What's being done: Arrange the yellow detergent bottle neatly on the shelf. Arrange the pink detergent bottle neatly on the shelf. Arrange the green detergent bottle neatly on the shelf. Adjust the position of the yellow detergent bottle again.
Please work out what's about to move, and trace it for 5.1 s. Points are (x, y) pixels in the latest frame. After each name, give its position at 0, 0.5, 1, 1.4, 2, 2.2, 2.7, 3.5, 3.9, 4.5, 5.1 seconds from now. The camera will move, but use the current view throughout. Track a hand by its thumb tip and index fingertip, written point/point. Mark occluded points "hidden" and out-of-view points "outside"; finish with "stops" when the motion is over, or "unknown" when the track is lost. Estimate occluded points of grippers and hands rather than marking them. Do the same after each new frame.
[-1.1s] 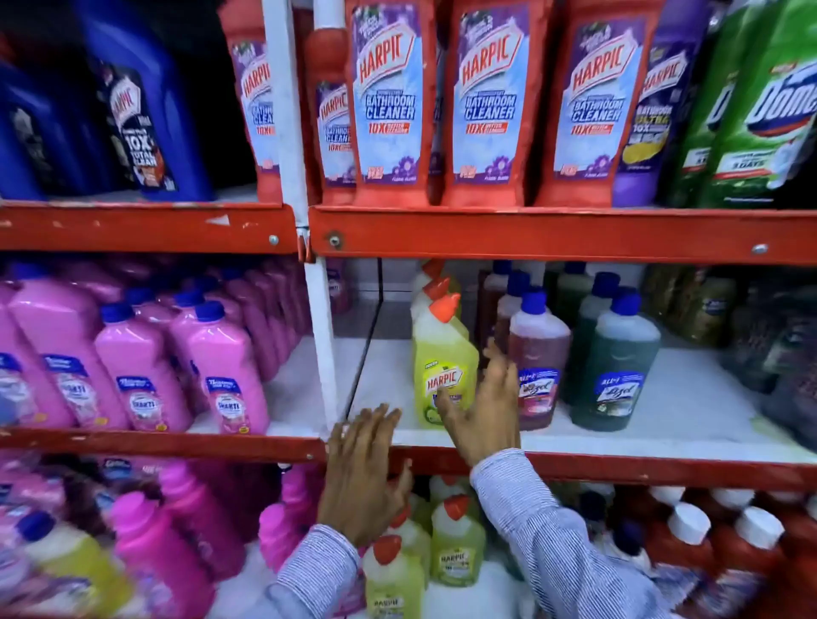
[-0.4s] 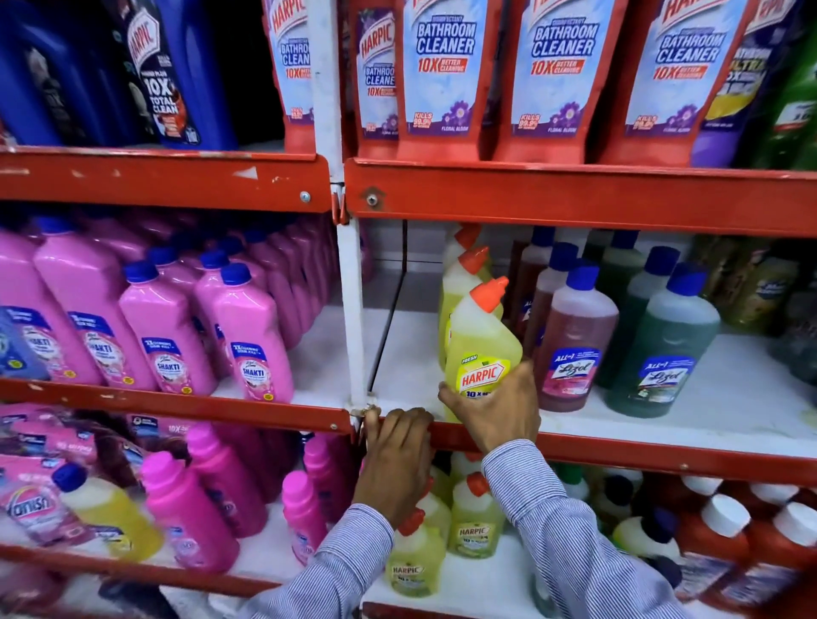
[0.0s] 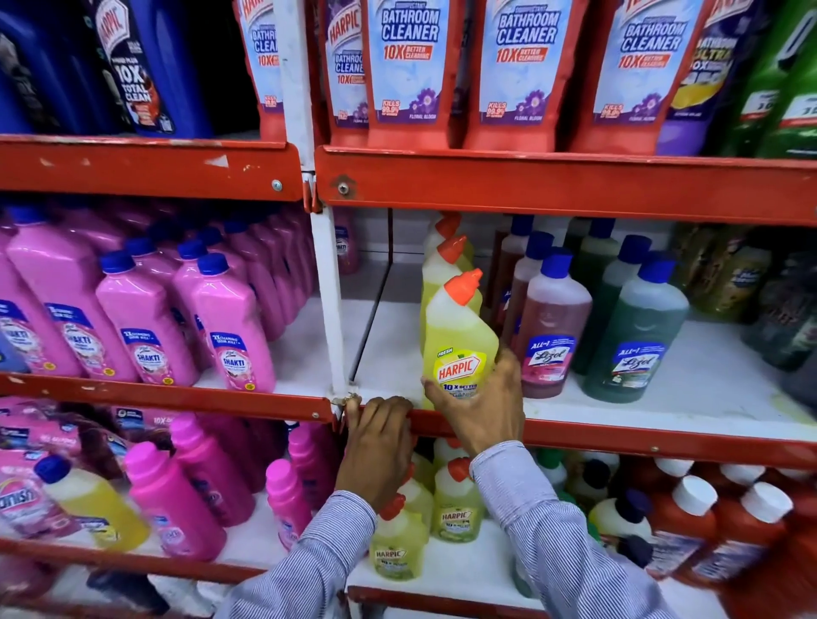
pink Lizol bottle with blue cap: (550, 328) (550, 324) (558, 346) (559, 351) (559, 351) (559, 351) (559, 351) (559, 351) (559, 351) (558, 350) (549, 349)
green Lizol bottle with blue cap: (637, 333) (637, 333) (637, 333) (637, 333) (649, 342) (653, 354) stops
left hand: (405, 424)/(410, 412) (404, 423)/(410, 409) (407, 426)/(411, 412) (408, 425)/(408, 412) (407, 426)/(407, 415) (409, 427)/(408, 415) (429, 416)/(416, 397) (445, 410)/(431, 379) (440, 408)/(427, 378) (528, 415)/(511, 381) (532, 404)/(518, 385)
right hand: (428, 379)/(488, 355) (500, 358)/(574, 344) (508, 386)/(581, 371) (597, 394)/(638, 381) (592, 379)/(664, 373) (595, 391)/(671, 383) (605, 404)/(621, 385) (477, 419)/(478, 378) (479, 419)/(475, 368) (553, 426)/(569, 386) (556, 420)/(566, 375)

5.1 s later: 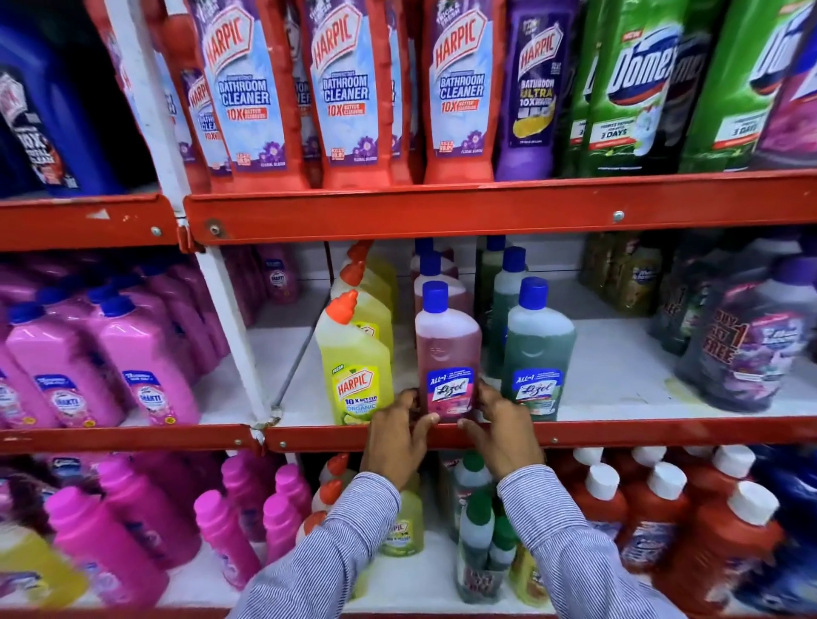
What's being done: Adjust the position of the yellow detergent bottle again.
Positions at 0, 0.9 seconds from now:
left hand: (436, 410)/(425, 393) (521, 413)/(501, 380)
right hand: (459, 422)/(467, 379) (560, 420)/(559, 373)

